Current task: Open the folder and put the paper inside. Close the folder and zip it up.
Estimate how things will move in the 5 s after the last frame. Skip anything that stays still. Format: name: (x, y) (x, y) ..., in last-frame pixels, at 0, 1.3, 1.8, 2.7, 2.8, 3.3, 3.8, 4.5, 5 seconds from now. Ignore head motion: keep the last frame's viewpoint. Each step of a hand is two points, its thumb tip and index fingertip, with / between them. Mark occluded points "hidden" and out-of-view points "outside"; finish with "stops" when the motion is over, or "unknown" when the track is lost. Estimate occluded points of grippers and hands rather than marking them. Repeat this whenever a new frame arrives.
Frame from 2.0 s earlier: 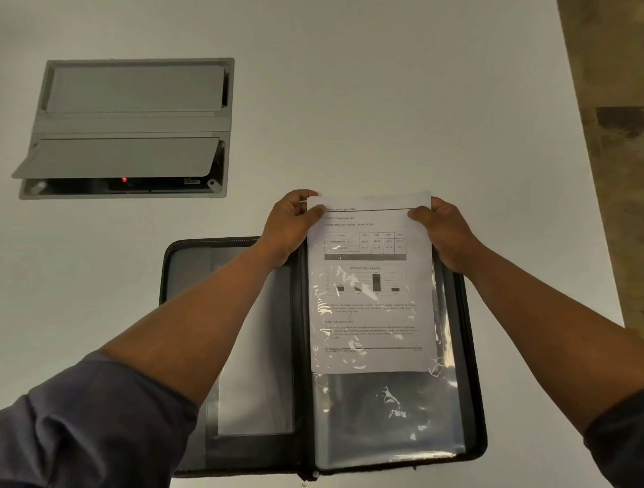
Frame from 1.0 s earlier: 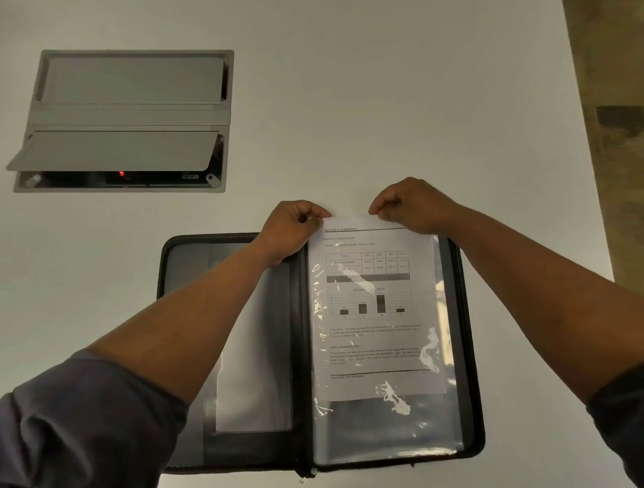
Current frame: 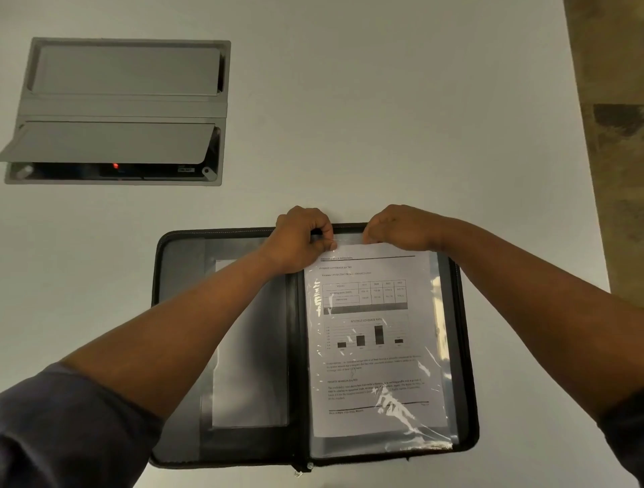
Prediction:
printed paper sheet with bar chart: (374, 337) (375, 360) (375, 360) (375, 360) (375, 360) (375, 360) hidden hidden hidden
navy blue zippered folder: (304, 342) (304, 342) (304, 342) (304, 342) (309, 343) (305, 408) (393, 350) (389, 330) (371, 318)
left hand: (333, 248)/(327, 244) (322, 348)/(311, 297) (317, 449)/(311, 378) (192, 376)/(144, 350) (176, 362)/(144, 349) (160, 360)/(137, 404) (410, 415)/(389, 347) (356, 395)/(339, 339) (335, 377)/(319, 324)
right hand: (364, 236)/(367, 249) (360, 311)/(360, 277) (359, 397)/(377, 343) (287, 394)/(296, 351) (287, 387)/(298, 347) (282, 384)/(288, 349) (466, 382)/(436, 351) (459, 363)/(472, 339) (433, 350)/(446, 325)

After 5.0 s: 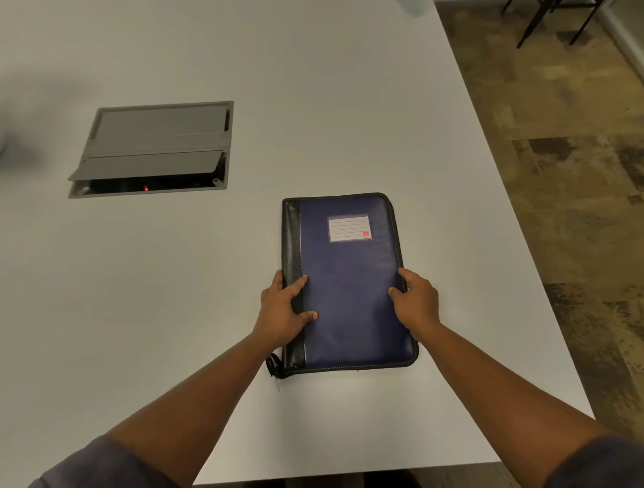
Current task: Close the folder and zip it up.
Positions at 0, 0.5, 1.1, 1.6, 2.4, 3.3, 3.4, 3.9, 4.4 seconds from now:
navy blue zippered folder: (347, 282) (338, 273) stops
left hand: (316, 312)/(302, 275) (306, 308)/(289, 272) (259, 372)/(269, 365) (261, 376)/(270, 376) (261, 373)/(266, 377) (261, 365)/(263, 369) (261, 364)/(263, 367) (331, 359)/(331, 314) (383, 362)/(408, 313)
right hand: (391, 287)/(401, 270) (380, 283)/(390, 267) (285, 388)/(288, 374) (267, 380)/(275, 392) (275, 376)/(278, 390) (368, 366)/(369, 384) (388, 364)/(389, 382) (408, 360)/(409, 373) (407, 361)/(408, 366)

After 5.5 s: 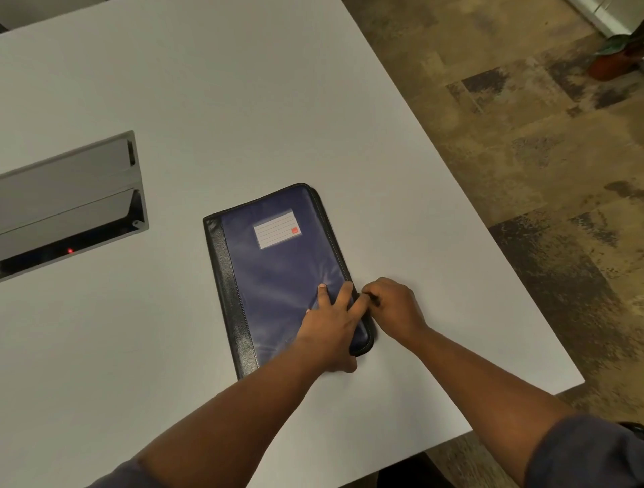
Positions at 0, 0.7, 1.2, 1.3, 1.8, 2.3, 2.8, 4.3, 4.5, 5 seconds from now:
left hand: (356, 361)/(364, 294) (336, 215)/(285, 182) (331, 213)/(285, 185) (328, 212)/(286, 185) (310, 215)/(282, 187) (321, 222)/(289, 189) (333, 222)/(291, 188) (309, 187)/(307, 191) (312, 187)/(307, 191) (305, 186)/(300, 191)
right hand: (365, 298)/(370, 307) (362, 297)/(358, 299) (355, 275)/(351, 276) (349, 262)/(346, 263) (344, 250)/(340, 252) (340, 260)/(338, 261) (344, 266)/(341, 271) (313, 186)/(307, 183) (314, 184)/(309, 180) (301, 203)/(313, 203)

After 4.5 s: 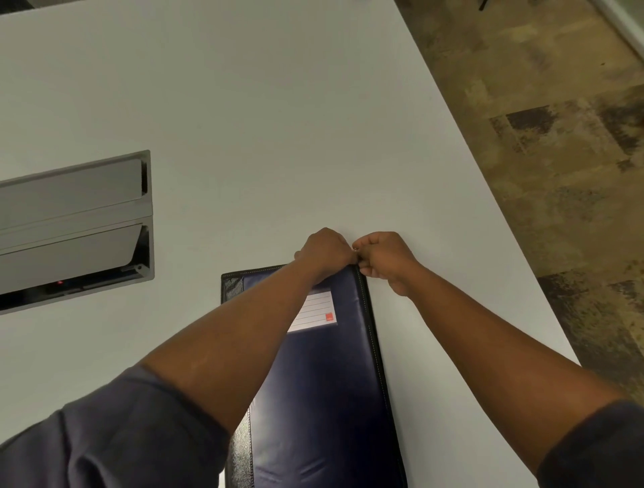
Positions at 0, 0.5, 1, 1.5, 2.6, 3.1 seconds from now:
left hand: (358, 259)/(350, 261) (348, 254)/(341, 258) (284, 255)/(275, 260) (252, 264)/(247, 268) (241, 276)/(239, 273) (268, 437)/(244, 372)
right hand: (360, 253)/(354, 248) (341, 275)/(355, 274) (345, 269)/(355, 265) (345, 269)/(354, 264) (346, 268)/(353, 260) (349, 453)/(355, 366)

